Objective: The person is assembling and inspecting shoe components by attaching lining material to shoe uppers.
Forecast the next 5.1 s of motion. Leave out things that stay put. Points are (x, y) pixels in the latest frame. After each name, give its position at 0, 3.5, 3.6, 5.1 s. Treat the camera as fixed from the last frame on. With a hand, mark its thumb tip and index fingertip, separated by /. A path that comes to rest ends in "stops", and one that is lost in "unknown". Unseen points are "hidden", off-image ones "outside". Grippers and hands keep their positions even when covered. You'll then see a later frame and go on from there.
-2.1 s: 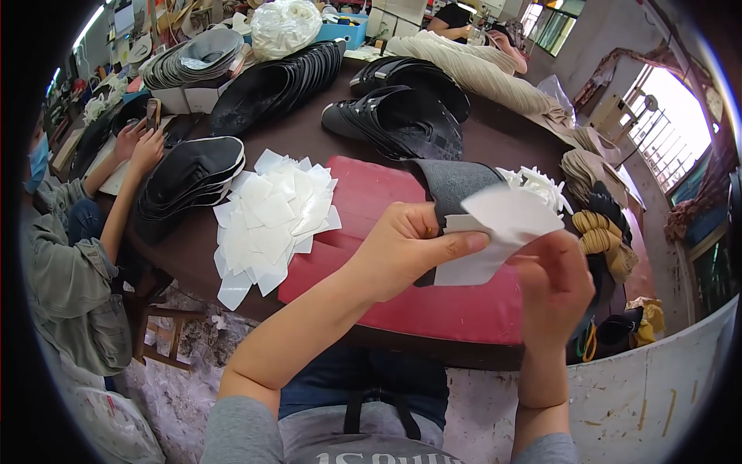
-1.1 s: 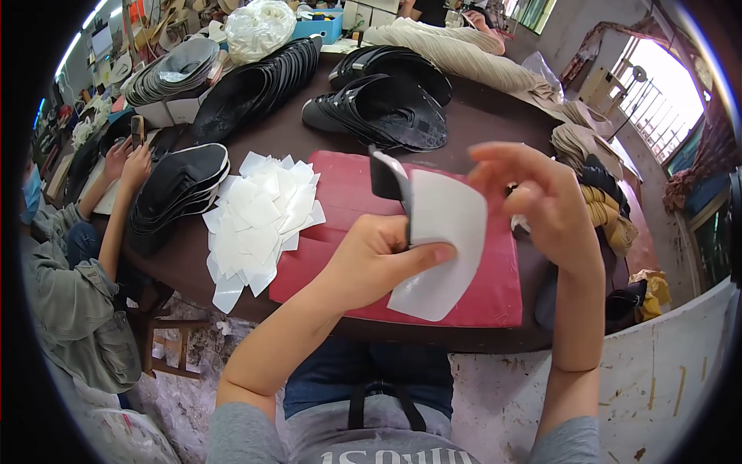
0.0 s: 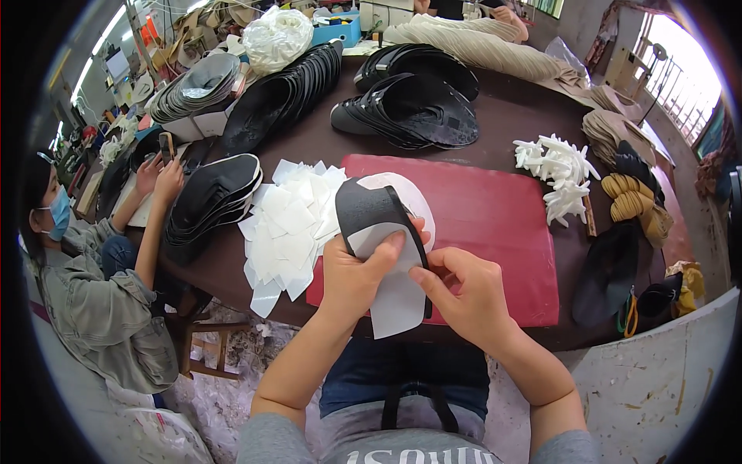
black leather shoe upper with white toe backing: (377, 211) (360, 298) (359, 297) (417, 293)
white heel reinforcement sheet: (394, 278) hidden hidden (355, 290)
left hand: (396, 241)/(404, 214) (402, 259)/(412, 253) (403, 259)/(413, 253) (384, 268)/(406, 258)
right hand: (417, 279)/(424, 272) (462, 271)/(459, 258) (460, 272)/(457, 258) (565, 194)/(567, 190)

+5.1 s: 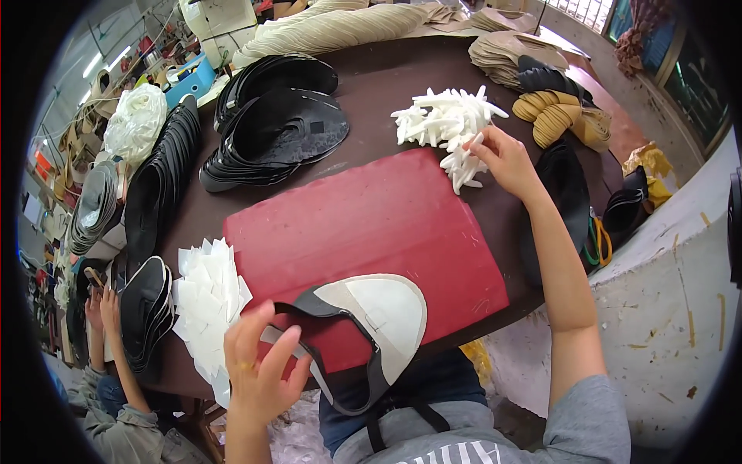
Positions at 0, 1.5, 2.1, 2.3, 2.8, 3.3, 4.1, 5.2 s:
black leather shoe upper with white toe backing: (354, 331) (334, 243) (347, 248) (361, 246) (359, 256) (358, 257) (351, 274) (325, 288)
white heel reinforcement sheet: (296, 354) (365, 277) (355, 292) (367, 299) (370, 316) (372, 321) (369, 323) (347, 331)
white foam padding strip: hidden hidden (403, 305) (359, 317) (351, 301) (356, 290) (355, 301) (328, 292)
left hand: (288, 347)/(300, 333) (426, 184)/(428, 172) (324, 309)/(330, 275) (327, 308)/(345, 270) (325, 320)/(349, 282) (342, 315)/(352, 283) (343, 328)/(342, 295) (326, 330)/(323, 302)
right hand: (473, 154)/(474, 148) (492, 143)/(489, 140) (412, 307)/(408, 276) (372, 312)/(372, 286) (368, 295)/(374, 274) (364, 295)/(370, 275) (371, 295)/(373, 270) (342, 306)/(330, 299)

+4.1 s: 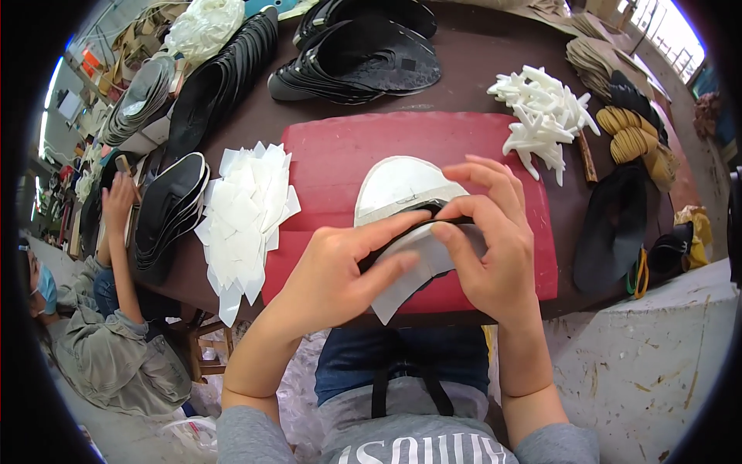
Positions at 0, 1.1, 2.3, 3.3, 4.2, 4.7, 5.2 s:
black leather shoe upper with white toe backing: (412, 206) (384, 211) (356, 216) (424, 182) (452, 182) (395, 201) (395, 196)
white heel reinforcement sheet: (415, 264) (393, 266) (360, 220) (440, 122) (416, 127) (398, 139) (400, 139)
white foam padding strip: (417, 232) (391, 214) (403, 210) hidden hidden hidden hidden
black fabric shoe lining: (611, 230) (611, 230) (611, 230) (611, 230) (421, 222) (434, 229) (435, 229)
left hand: (395, 259)/(404, 223) (376, 256)/(379, 225) (357, 231)/(372, 210) (512, 274)/(517, 256) (384, 243)/(374, 223) (390, 267)/(375, 238) (389, 265)/(374, 243)
right hand: (437, 230)/(450, 202) (402, 233)/(394, 220) (447, 165)/(431, 144) (578, 303)/(584, 290) (476, 246)/(476, 210) (477, 258)/(477, 239) (477, 258)/(481, 245)

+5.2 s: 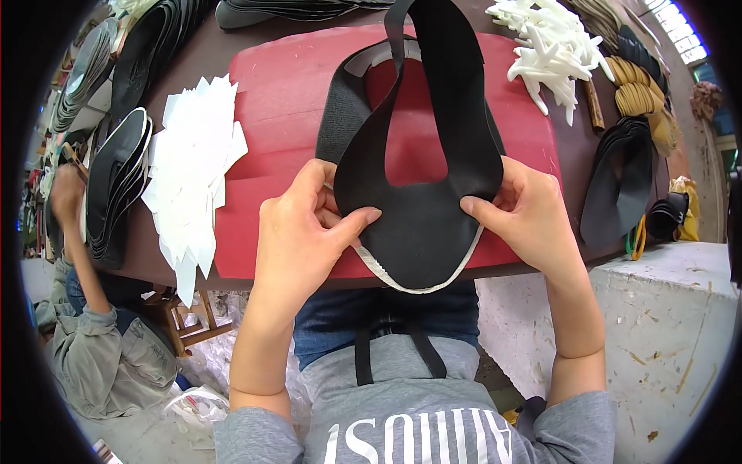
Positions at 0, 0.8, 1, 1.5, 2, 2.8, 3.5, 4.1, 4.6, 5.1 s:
black leather shoe upper with white toe backing: (371, 128) (375, 137) (367, 135) (367, 125) (369, 135) (518, 126) (491, 121) (500, 78) (467, 108) (538, 147)
black fabric shoe lining: (420, 168) (424, 160) (413, 159) (414, 145) (383, 165) (494, 110) (548, 106) (533, 99) hidden hidden
left hand: (366, 215)/(345, 189) (455, 272)/(469, 221) (460, 269)/(468, 215) (456, 225)/(462, 167) (454, 204)/(450, 161) (483, 163)/(476, 132) (505, 134)/(501, 107) (477, 105)/(479, 101) (457, 130)/(469, 118) (484, 117)/(498, 102)
right hand: (474, 206)/(479, 190) (499, 158)/(497, 136) (490, 147)/(486, 126) (483, 101)/(473, 86) (494, 128)/(481, 107) (542, 91)/(544, 79) (543, 99)/(550, 91) (540, 91)/(543, 85) (511, 105)/(511, 110) (500, 92)/(507, 84)

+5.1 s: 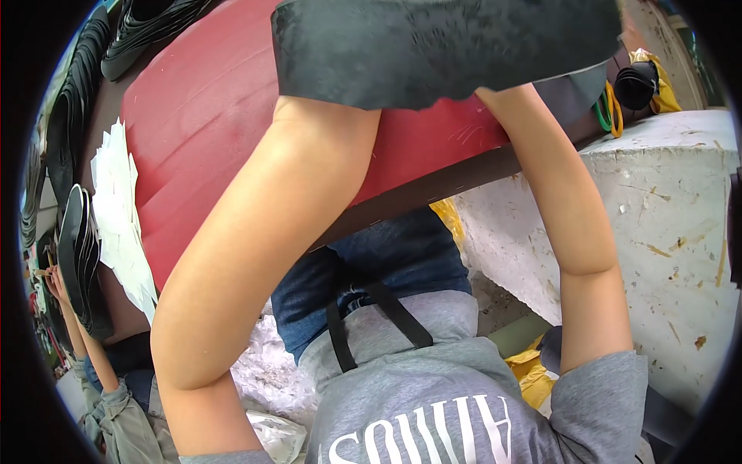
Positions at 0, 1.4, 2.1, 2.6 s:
black leather shoe upper with white toe backing: (441, 49) (258, 112) (260, 110) (277, 124)
black fabric shoe lining: hidden (289, 150) (294, 137) (306, 167)
left hand: (351, 40)/(363, 19) (236, 209)/(222, 163) (284, 187)/(252, 152) (277, 208)/(253, 167)
right hand: (388, 17)/(394, 7) (358, 155)/(299, 121) (362, 110)/(320, 98) (372, 127)/(334, 114)

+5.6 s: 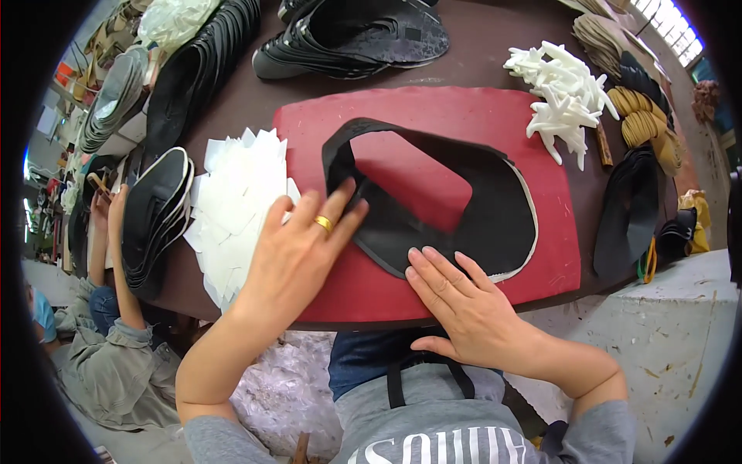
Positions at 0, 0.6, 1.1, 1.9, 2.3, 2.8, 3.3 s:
black leather shoe upper with white toe backing: (429, 203) (431, 151) (446, 172) (349, 171) (344, 200) (354, 216) (375, 176)
black fabric shoe lining: (446, 215) (431, 145) (445, 167) (326, 162) (354, 176) (375, 197) (371, 162)
left hand: (330, 231)/(353, 199) (359, 297)/(374, 278) (378, 300)/(380, 276) (411, 289)/(420, 267) (273, 254)/(293, 211) (277, 274)/(304, 262) (247, 272)/(277, 275)
right hand: (415, 324)/(423, 273) (473, 299)/(458, 273) (462, 292)/(442, 267) (447, 289)/(445, 242) (386, 300)/(396, 272) (373, 338)/(371, 324) (459, 323)/(457, 317)

